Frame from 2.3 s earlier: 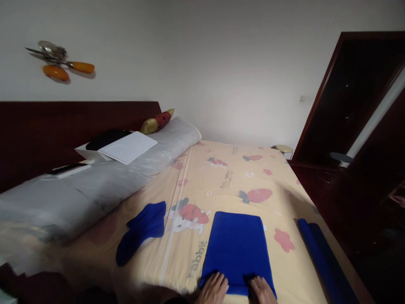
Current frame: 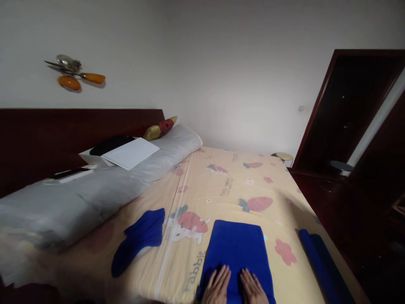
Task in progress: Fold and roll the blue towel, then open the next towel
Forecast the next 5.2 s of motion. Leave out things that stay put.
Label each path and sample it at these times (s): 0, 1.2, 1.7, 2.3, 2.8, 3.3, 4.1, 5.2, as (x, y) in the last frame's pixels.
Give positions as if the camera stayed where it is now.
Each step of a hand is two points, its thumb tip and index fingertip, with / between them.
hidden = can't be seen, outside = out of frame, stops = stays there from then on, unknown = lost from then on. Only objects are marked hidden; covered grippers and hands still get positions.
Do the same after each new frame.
left hand: (219, 289)/(232, 272) (204, 301)/(217, 289) (215, 286)/(227, 276) (213, 287)/(220, 272) (225, 284)/(231, 268) (233, 282)/(242, 266) (224, 271)/(229, 256) (215, 276)/(224, 270)

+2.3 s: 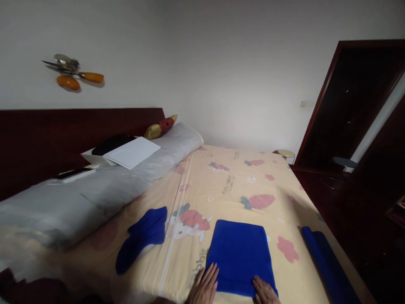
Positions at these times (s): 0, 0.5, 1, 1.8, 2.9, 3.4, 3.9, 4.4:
left hand: (215, 284)/(222, 269) (227, 281)/(232, 265) (235, 279)/(244, 263) (226, 269)/(230, 253) (217, 273)/(226, 267) (233, 278)/(239, 261) (229, 269)/(234, 254) (219, 262)/(220, 248)
right hand: (255, 293)/(249, 283) (250, 284)/(245, 269) (239, 282)/(235, 267) (247, 274)/(245, 259) unknown

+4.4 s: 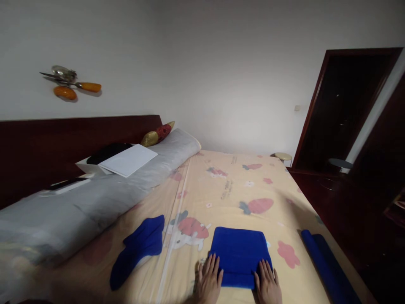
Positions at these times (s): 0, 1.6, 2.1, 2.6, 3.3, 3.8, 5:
left hand: (219, 272)/(220, 256) (215, 279)/(225, 268) (227, 283)/(236, 269) (214, 281)/(220, 267) (221, 278)/(225, 262) (238, 282)/(244, 267) (218, 270)/(218, 256)

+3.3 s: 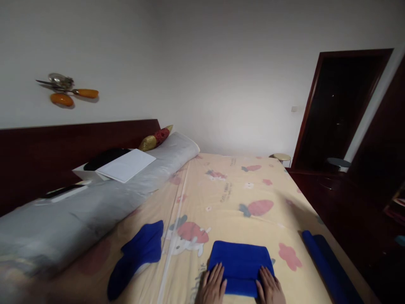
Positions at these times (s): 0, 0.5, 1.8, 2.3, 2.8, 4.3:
left hand: (222, 283)/(225, 267) (239, 286)/(245, 270) (219, 275)/(219, 260) unknown
right hand: (258, 285)/(256, 272) (242, 287)/(238, 273) (264, 281)/(262, 266) unknown

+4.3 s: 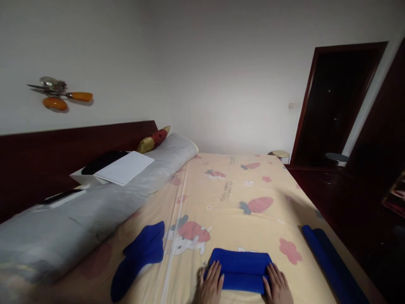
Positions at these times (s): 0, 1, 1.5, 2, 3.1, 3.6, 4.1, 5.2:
left hand: (222, 279)/(224, 264) (217, 266)/(218, 253) (212, 302)/(223, 274) (215, 289)/(224, 272) (232, 293)/(238, 262) (232, 296)/(238, 262) (218, 293)/(222, 264) (237, 284)/(240, 260)

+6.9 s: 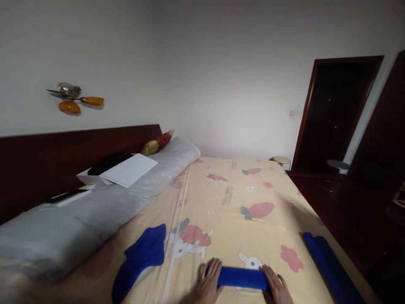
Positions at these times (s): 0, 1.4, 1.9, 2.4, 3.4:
blue towel: (242, 278) (245, 274) (254, 294) (278, 290) (331, 219)
right hand: (267, 288)/(263, 268) (245, 258)/(246, 245) (252, 282)/(254, 272) (276, 270)/(280, 265) (344, 217)/(349, 209)

